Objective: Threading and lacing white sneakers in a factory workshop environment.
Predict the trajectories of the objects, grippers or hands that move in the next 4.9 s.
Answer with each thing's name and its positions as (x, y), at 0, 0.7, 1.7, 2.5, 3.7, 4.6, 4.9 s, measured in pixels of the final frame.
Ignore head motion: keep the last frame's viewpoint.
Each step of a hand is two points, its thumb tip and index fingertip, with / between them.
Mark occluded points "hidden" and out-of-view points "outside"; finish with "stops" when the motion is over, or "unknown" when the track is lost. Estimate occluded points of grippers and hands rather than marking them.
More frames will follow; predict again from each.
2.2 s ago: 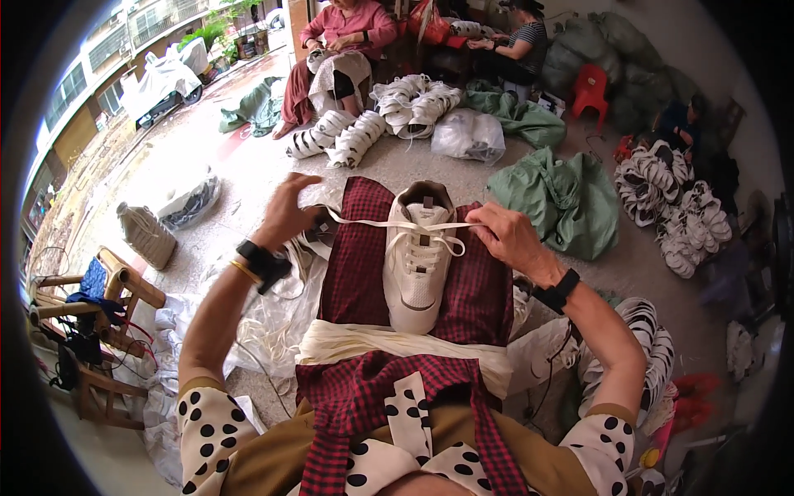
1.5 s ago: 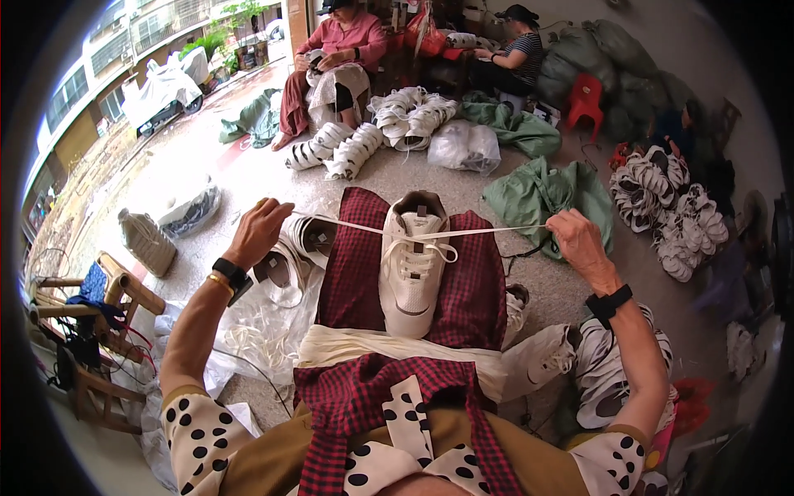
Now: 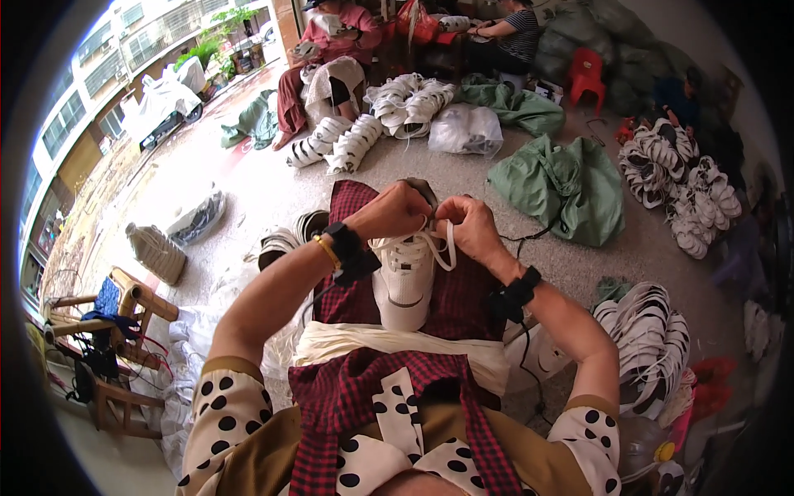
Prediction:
white sneaker upper with brown lining: (407, 263) (407, 263) (408, 263) (409, 256) (406, 260) (501, 227) (499, 233)
white sneaker upper with brown lining: hidden hidden hidden hidden hidden (411, 260) (354, 168)
flat white shoelace: (428, 242) (398, 229) (404, 228) (409, 223) (406, 249) (528, 195) (528, 185)
left hand: (416, 220)/(424, 219) (344, 216)/(359, 209) (391, 220)/(394, 205) (367, 216)/(371, 214) (355, 194)/(364, 189) (416, 221)/(416, 203) (278, 147)/(301, 137)
right hand: (436, 225)/(439, 218) (443, 207)/(439, 201) (406, 220)/(400, 204) (459, 197)/(460, 191) (396, 209)/(413, 208) (510, 187)/(500, 181) (505, 186)/(498, 177)

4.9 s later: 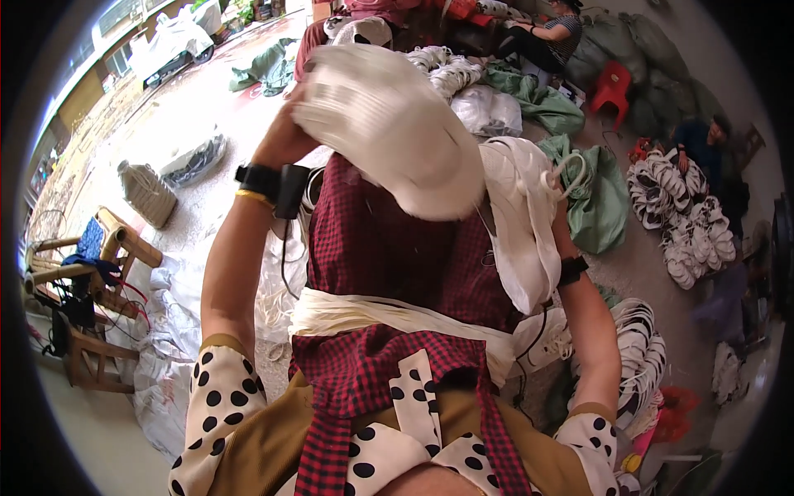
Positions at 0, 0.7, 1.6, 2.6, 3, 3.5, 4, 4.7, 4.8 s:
white sneaker upper with brown lining: (521, 223) (427, 228) hidden (431, 235) hidden hidden hidden hidden hidden
white sneaker upper with brown lining: (387, 130) (305, 170) (429, 220) (384, 145) (423, 222) (423, 224) (423, 225) (429, 221) (429, 221)
flat white shoelace: (558, 184) (424, 213) hidden (434, 223) hidden hidden hidden hidden hidden
left hand: (309, 94)/(334, 87) (266, 117)/(297, 108) (444, 156)/(442, 149) (379, 79)/(400, 63) (435, 161)/(444, 159) (438, 157)/(427, 149) (429, 143)/(433, 140) (393, 275)/(396, 271) (399, 287)/(399, 283)
right hand: (535, 179)/(529, 169) (430, 166)/(439, 168) (456, 202)/(464, 158) (500, 203)/(499, 190) (486, 212)/(489, 183) (462, 206)/(456, 167) (447, 196)/(454, 157) (442, 312)/(445, 307) (439, 319)/(441, 313)

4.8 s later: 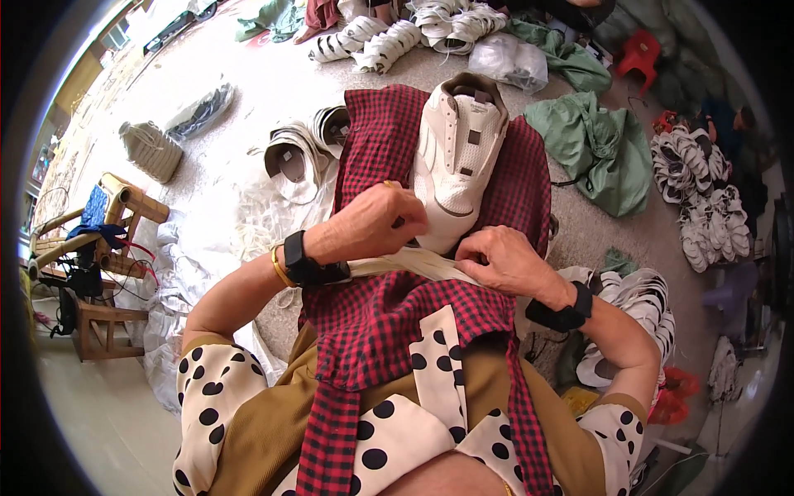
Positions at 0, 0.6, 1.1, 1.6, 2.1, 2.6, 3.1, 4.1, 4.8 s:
white sneaker upper with brown lining: (457, 161) (457, 161) (457, 161) (457, 161) (457, 161) (468, 156) (471, 154) (464, 160) (464, 160)
flat white shoelace: (440, 262) (474, 159) (466, 103) (498, 193) (471, 177) (472, 181) (463, 177) (354, 157) (468, 171)
left hand: (422, 227)/(422, 222) (355, 123)/(352, 167) (216, 19)/(222, 62) (499, 198)/(490, 202) (444, 183)/(460, 160) (444, 186)/(461, 173) (444, 186)/(457, 173) (151, 155)/(150, 152) (430, 178)/(434, 165)
right hand: (462, 264)/(465, 258) (585, 185)/(583, 197) (626, 234)/(628, 241) (502, 200)/(482, 194) (483, 180)/(481, 176) (480, 187)/(482, 184) (467, 184)/(471, 180) (466, 185)/(476, 162) (519, 196)/(521, 196)

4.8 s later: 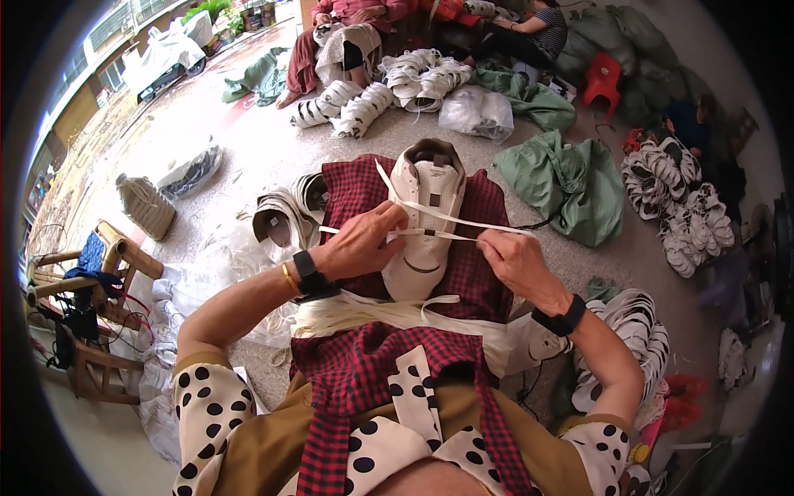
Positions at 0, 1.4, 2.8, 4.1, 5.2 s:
left hand: (400, 238)/(403, 226) (117, 244)/(113, 231) (399, 228)/(401, 222) (399, 226)/(410, 224) (443, 227)/(438, 211)
right hand: (483, 245)/(485, 244) (680, 287)/(684, 279) (446, 235)/(455, 231) (459, 235)/(446, 227) (439, 212)/(452, 207)

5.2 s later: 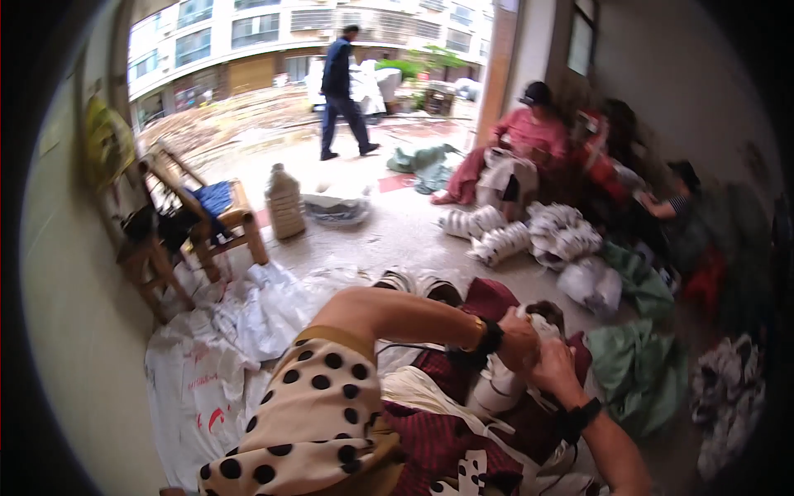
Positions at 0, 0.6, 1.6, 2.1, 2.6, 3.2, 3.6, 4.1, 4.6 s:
white sneaker upper with brown lining: (515, 360) (504, 354) (503, 355) (497, 364) (506, 354) stops
flat white shoelace: hidden (502, 373) (517, 367) (511, 354) (509, 305) (512, 315) (506, 317) (520, 315) (526, 355)
left hand: (515, 366)/(516, 352) (507, 323)/(502, 332) (518, 327)/(530, 333) (575, 292)/(571, 300) (541, 46)/(536, 51) (539, 53)/(538, 64) (538, 59)/(535, 70) (555, 52)/(550, 64) (517, 216)/(519, 196)
right hand: (518, 353)/(529, 352) (525, 343)/(523, 343) (530, 335)/(530, 328) (521, 356)/(520, 347) (540, 367)/(535, 359) (513, 391)/(514, 381) (520, 376)/(518, 373) (564, 345)/(570, 325) (559, 300)/(553, 314)

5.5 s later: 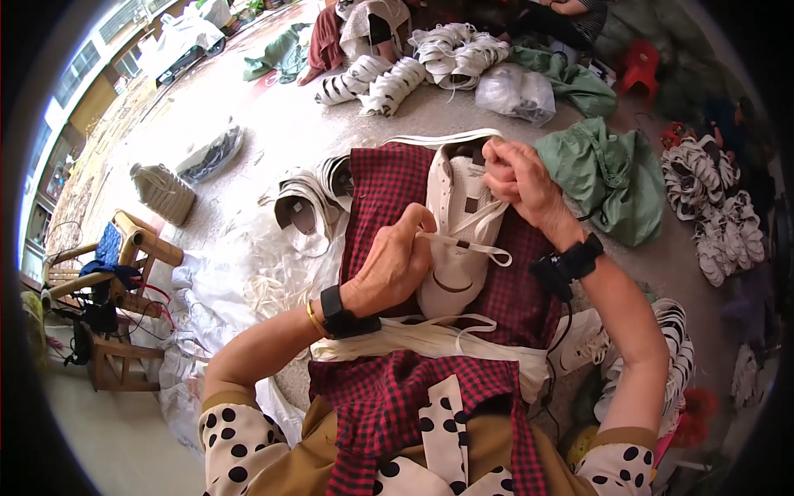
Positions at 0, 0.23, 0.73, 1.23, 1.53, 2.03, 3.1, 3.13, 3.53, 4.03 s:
white sneaker upper with brown lining: (460, 228) (460, 228) (453, 222) (460, 228) (460, 223) (456, 224) (454, 247) (454, 245) (457, 222) (457, 222)
flat white shoelace: (469, 228) (466, 225) (447, 220) (485, 186) (473, 203) (490, 182) (467, 218) (470, 216) (474, 232) (454, 228)
left hand: (419, 234)/(426, 228) (418, 230)/(426, 233) (433, 310)/(457, 280) (442, 242)/(453, 230) (447, 235)/(444, 233) (454, 251)/(437, 226) (459, 232)/(458, 225) (462, 241)/(458, 230) (308, 144)/(326, 147) (266, 135)/(286, 129)
right hand: (497, 140)/(493, 161) (491, 139)/(488, 161) (433, 144)/(441, 144) (470, 81)/(476, 83) (476, 128)/(482, 154) (480, 82)/(485, 80) (380, 34)/(408, 145) (380, 18)/(411, 141) (733, 123)/(726, 144) (667, 171)/(667, 189)

